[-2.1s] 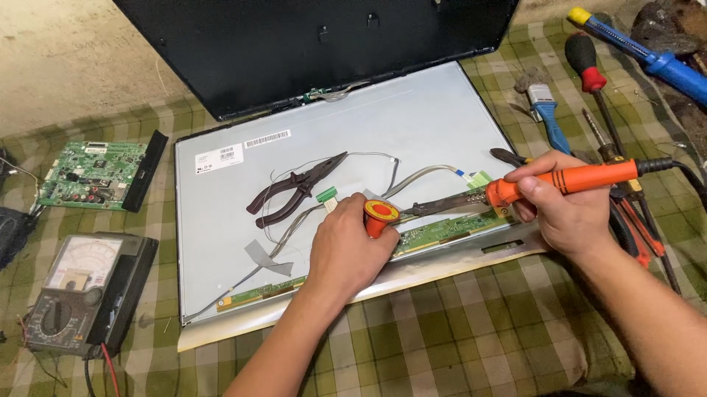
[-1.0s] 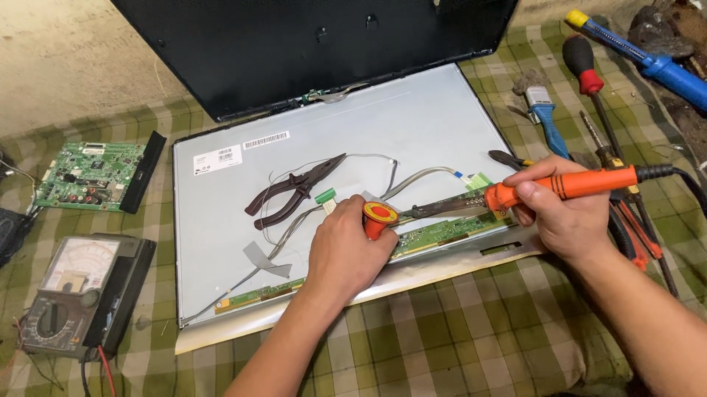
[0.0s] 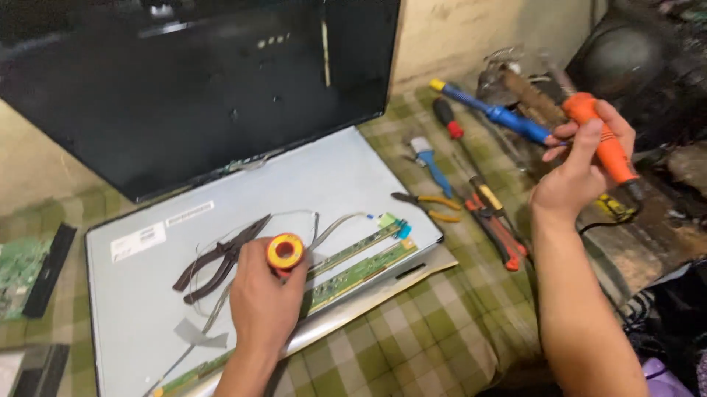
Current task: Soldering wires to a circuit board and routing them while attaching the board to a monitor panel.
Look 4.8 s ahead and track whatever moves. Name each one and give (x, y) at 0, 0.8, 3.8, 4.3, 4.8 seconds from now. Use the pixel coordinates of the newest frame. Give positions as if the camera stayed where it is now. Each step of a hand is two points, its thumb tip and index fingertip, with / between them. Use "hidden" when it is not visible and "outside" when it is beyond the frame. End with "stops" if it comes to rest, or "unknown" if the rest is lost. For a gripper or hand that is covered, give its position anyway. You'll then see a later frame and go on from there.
orange soldering iron: (588, 117) (566, 57) hidden hidden hidden
red and yellow solder spool: (285, 255) (286, 254) (121, 284) stops
left hand: (302, 257)/(279, 253) (303, 256)/(281, 253) (358, 329)/(341, 332) (197, 370)/outside (238, 310)/(197, 359)
right hand: (598, 123)/(599, 112) (574, 42)/(552, 56) unknown

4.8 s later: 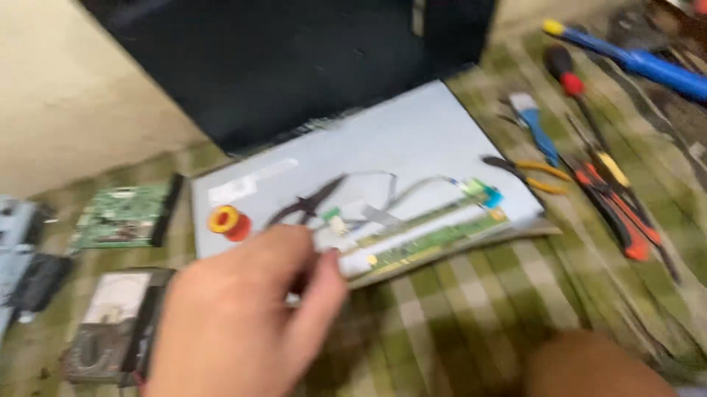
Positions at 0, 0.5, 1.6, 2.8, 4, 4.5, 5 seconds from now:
orange soldering iron: hidden hidden hidden hidden outside (681, 34) (631, 57)
left hand: (335, 252)/(299, 290) (354, 283)/(339, 294) (395, 315)/(371, 297) (372, 250)/(367, 237) (424, 232)/(423, 232) (215, 193)/(203, 191) (248, 214)/(209, 186)
right hand: (576, 382)/(559, 388) (330, 381)/(407, 336) (390, 251)/(393, 222) unknown

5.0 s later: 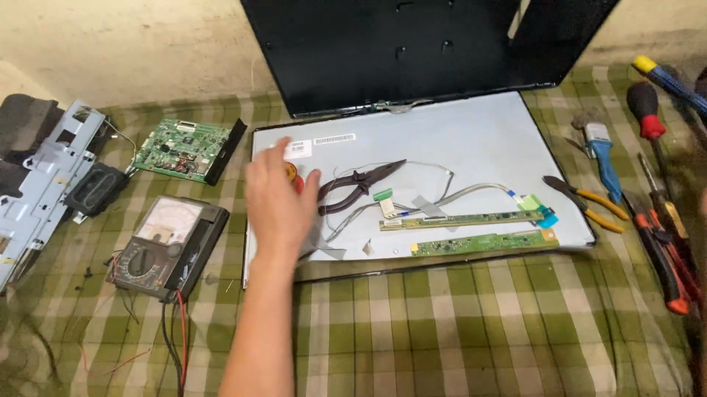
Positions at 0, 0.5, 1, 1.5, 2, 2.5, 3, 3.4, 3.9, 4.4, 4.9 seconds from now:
orange soldering iron: outside (682, 120) (666, 135) (659, 151) (624, 180) (606, 188) (593, 191) (593, 191) (592, 191) (592, 192) (624, 182)
red and yellow solder spool: (292, 176) (289, 177) (286, 177) (323, 161) (449, 213) (452, 209) (456, 209) (459, 209) (461, 209) (451, 199) (417, 214)
left hand: (314, 174)/(287, 140) (315, 160)/(319, 157) (301, 191)/(276, 156) (341, 169)/(326, 140) (453, 226)/(445, 193) (451, 219)/(445, 192) (452, 220)/(448, 196) (454, 220)/(452, 196) (456, 220)/(453, 196) (449, 212)/(444, 162) (499, 226)/(491, 220)
right hand: outside outside/(694, 119) (684, 158)/(654, 162) (701, 149)/(672, 144) (654, 164)/(624, 171) (621, 173)/(604, 177) (607, 177)/(590, 182) (609, 177)/(589, 181) (609, 177)/(589, 181) (609, 179)/(590, 180) (645, 166)/(621, 168)

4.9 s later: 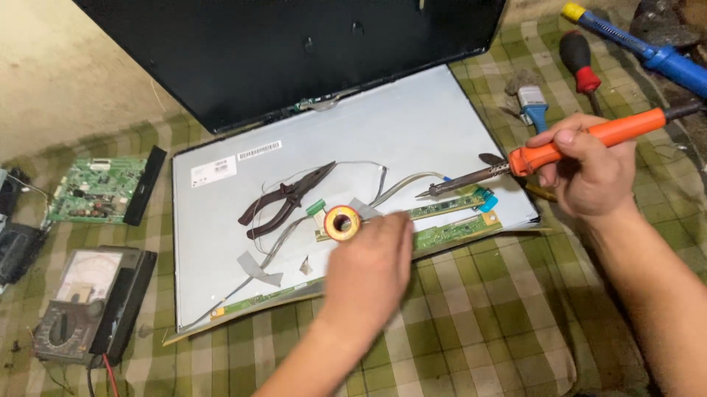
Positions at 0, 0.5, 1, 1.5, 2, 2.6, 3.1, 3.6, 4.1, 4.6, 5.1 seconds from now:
orange soldering iron: (541, 154) (541, 155) (533, 159) (521, 169) (515, 174) (514, 176) (511, 179) (522, 168) (515, 176) (510, 179) (506, 181)
left hand: (415, 226)/(411, 218) (407, 227)/(403, 236) (400, 229)/(394, 239) stops
right hand: (561, 134)/(540, 138) (561, 133)/(539, 140) (549, 140)/(532, 146) (537, 150)/(518, 156) (529, 158)/(511, 161) (527, 160)/(510, 165) (521, 181)/(506, 172) (538, 166)/(520, 160) (529, 171)/(512, 167) (523, 177)/(506, 170) (517, 179)/(501, 172)

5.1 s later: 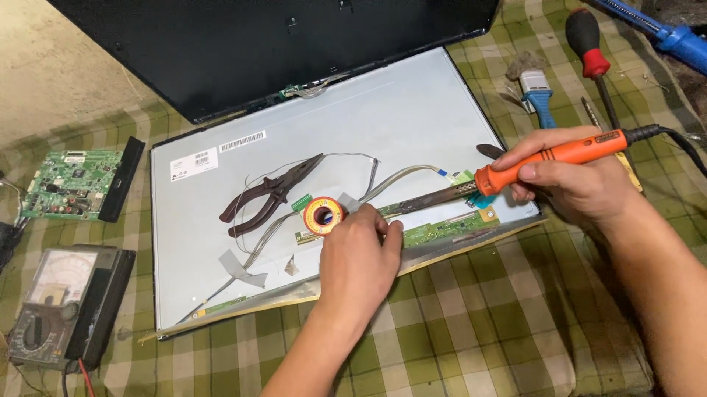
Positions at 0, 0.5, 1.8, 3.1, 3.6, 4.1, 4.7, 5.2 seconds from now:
orange soldering iron: (506, 174) (510, 168) (502, 159) (478, 156) (443, 194) (536, 138) (515, 164) (516, 166)
red and yellow solder spool: (323, 216) (323, 216) (323, 216) (367, 220) (392, 231) (352, 212) (361, 210) (362, 210)
left hand: (391, 226)/(382, 239) (394, 250)/(391, 224) (374, 263)/(388, 221) (377, 228)/(370, 189) (412, 249)/(384, 193) (366, 228)/(339, 187) (363, 221)/(348, 189) (364, 223)/(349, 191)
right hand: (518, 173)/(501, 165) (530, 162)/(506, 158) (529, 176)/(502, 138) (493, 198)/(471, 164) (442, 223)/(432, 208) (565, 118)/(535, 126) (537, 138)/(513, 152) (538, 140)/(514, 151)

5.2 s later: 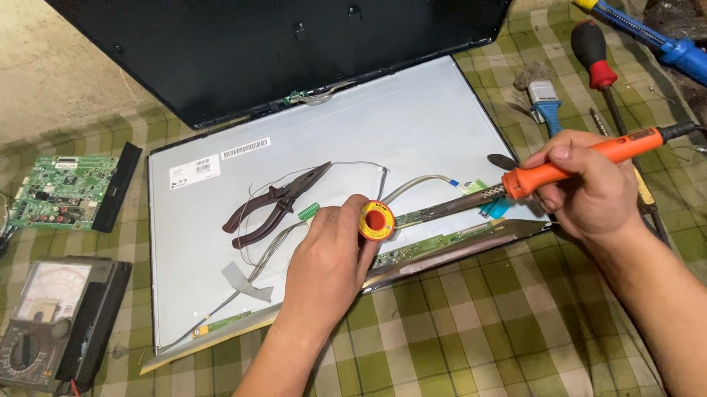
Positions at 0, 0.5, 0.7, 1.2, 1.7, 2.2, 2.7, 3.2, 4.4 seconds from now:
right hand: (558, 152)/(532, 162) (555, 154)/(528, 163) (553, 156)/(531, 165) (545, 166)/(524, 167) (536, 174)/(517, 170) (552, 167)/(528, 161) (547, 169)/(524, 169) stops

